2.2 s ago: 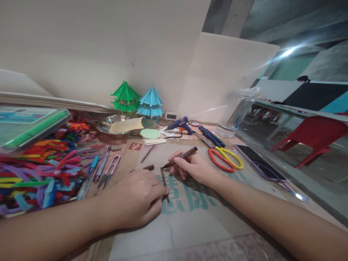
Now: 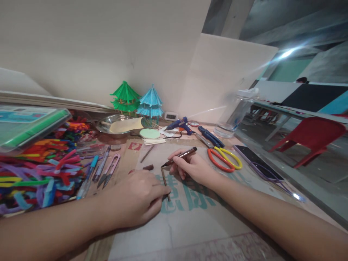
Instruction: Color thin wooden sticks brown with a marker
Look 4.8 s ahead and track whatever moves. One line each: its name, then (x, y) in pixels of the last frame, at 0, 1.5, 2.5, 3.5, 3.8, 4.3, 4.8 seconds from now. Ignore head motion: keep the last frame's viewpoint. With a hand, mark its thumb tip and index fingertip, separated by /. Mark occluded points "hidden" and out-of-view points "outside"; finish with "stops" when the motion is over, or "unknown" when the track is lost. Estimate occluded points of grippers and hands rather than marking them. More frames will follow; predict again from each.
right hand: (170, 158)/(170, 160) (169, 156)/(169, 159) (170, 155)/(174, 157) (171, 155)/(175, 160) (172, 159)/(176, 162) stops

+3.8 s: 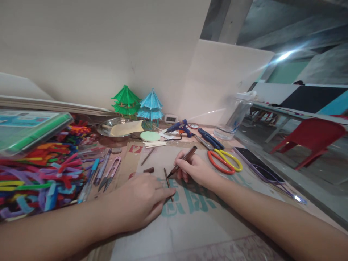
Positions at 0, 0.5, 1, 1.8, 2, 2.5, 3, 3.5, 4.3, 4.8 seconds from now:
left hand: (162, 199)/(175, 195) (163, 199)/(176, 195) (162, 199)/(175, 195) (162, 199)/(176, 194) (162, 200)/(174, 195) (161, 198)/(171, 195) (162, 199)/(171, 197) (162, 198)/(170, 198) (162, 199)/(167, 199) (163, 198)/(167, 199)

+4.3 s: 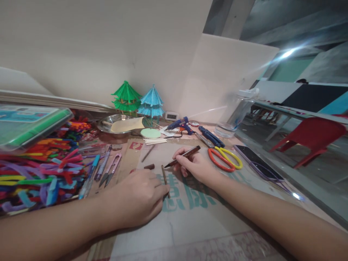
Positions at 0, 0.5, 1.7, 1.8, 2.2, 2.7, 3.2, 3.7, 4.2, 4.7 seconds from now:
brown marker pen: (182, 157) (180, 162) (185, 152) (184, 153) (186, 150) (188, 148) (192, 149) (198, 145) (203, 144) (199, 145)
thin brown-colored wooden stick: (165, 181) (165, 180) (156, 147) (156, 150) (181, 161) (181, 161) (181, 161) (181, 161) (183, 151) (149, 129)
thin brown-colored wooden stick: (148, 153) (148, 153) hidden hidden hidden hidden hidden (157, 149) (151, 142) (143, 134)
thin pale wooden stick: hidden hidden hidden hidden hidden (157, 140) (183, 151) (188, 147) (192, 146) (187, 149)
left hand: (162, 195)/(167, 195) (163, 194)/(167, 195) (139, 153)/(147, 153) (136, 149)/(145, 148) (151, 147)/(151, 140) (152, 147)/(150, 139) (173, 161)/(167, 168) (153, 152)/(147, 152) (177, 156)/(174, 151) (148, 130)/(145, 134)
right hand: (173, 157)/(176, 159) (170, 163)/(175, 166) (176, 151)/(177, 156) (176, 151)/(177, 155) (178, 148)/(179, 152) (179, 147)/(175, 146) (180, 147)/(180, 147) (188, 138)/(187, 146) (192, 135)/(192, 145) (188, 138)/(186, 146)

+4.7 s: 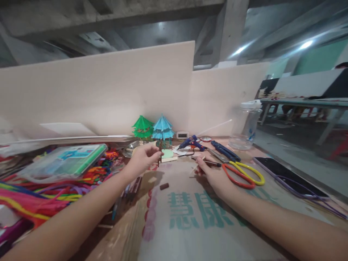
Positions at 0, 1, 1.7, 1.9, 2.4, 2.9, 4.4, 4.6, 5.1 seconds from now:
brown marker pen: (207, 162) (204, 164) (194, 174) (194, 169) (191, 175) (192, 175) (196, 171) stops
thin brown-colored wooden stick: (160, 153) (155, 165) stops
thin brown-colored wooden stick: (158, 157) (153, 163) (154, 166) stops
thin pale wooden stick: (197, 166) (193, 170) (186, 184) (187, 179) (174, 178) (176, 182) (180, 190) stops
left hand: (162, 152)/(160, 155) (158, 166)/(156, 162) (184, 203)/(185, 205) (185, 206)/(191, 207) (180, 203)/(184, 206) (185, 208)/(190, 200) (179, 208)/(179, 206) stops
right hand: (196, 156)/(196, 164) (192, 160)/(195, 166) (183, 171)/(184, 180) (185, 168)/(179, 167) (183, 175)/(178, 174) (183, 179)/(180, 173) (186, 172)/(190, 174) stops

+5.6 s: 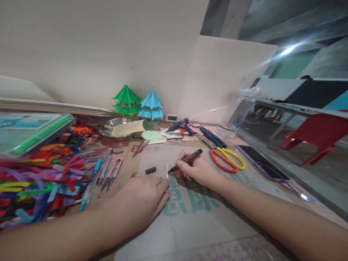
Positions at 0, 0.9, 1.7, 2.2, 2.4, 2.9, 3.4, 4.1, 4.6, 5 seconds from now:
left hand: (165, 194)/(164, 191) (170, 196)/(168, 163) (171, 202)/(168, 163) (173, 200)/(167, 164) (173, 202)/(169, 160) (172, 202)/(169, 165) stops
right hand: (174, 164)/(178, 165) (178, 156)/(180, 160) (174, 158)/(179, 162) (174, 161)/(176, 160) (174, 160)/(175, 160) (173, 162)/(177, 164) (173, 162)/(177, 163) (173, 160)/(177, 162) (173, 160)/(177, 163) (172, 163)/(177, 165)

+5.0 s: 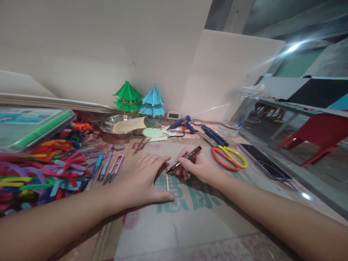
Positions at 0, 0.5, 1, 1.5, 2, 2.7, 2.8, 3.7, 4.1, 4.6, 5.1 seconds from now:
left hand: (172, 198)/(169, 165) (173, 198)/(169, 162) (173, 198)/(169, 164) (173, 198)/(169, 164) (173, 201)/(166, 178) (174, 201)/(166, 179) (174, 200)/(166, 178) (174, 200)/(165, 178) (174, 200)/(164, 178) (174, 199)/(164, 178) (172, 195)/(168, 165)

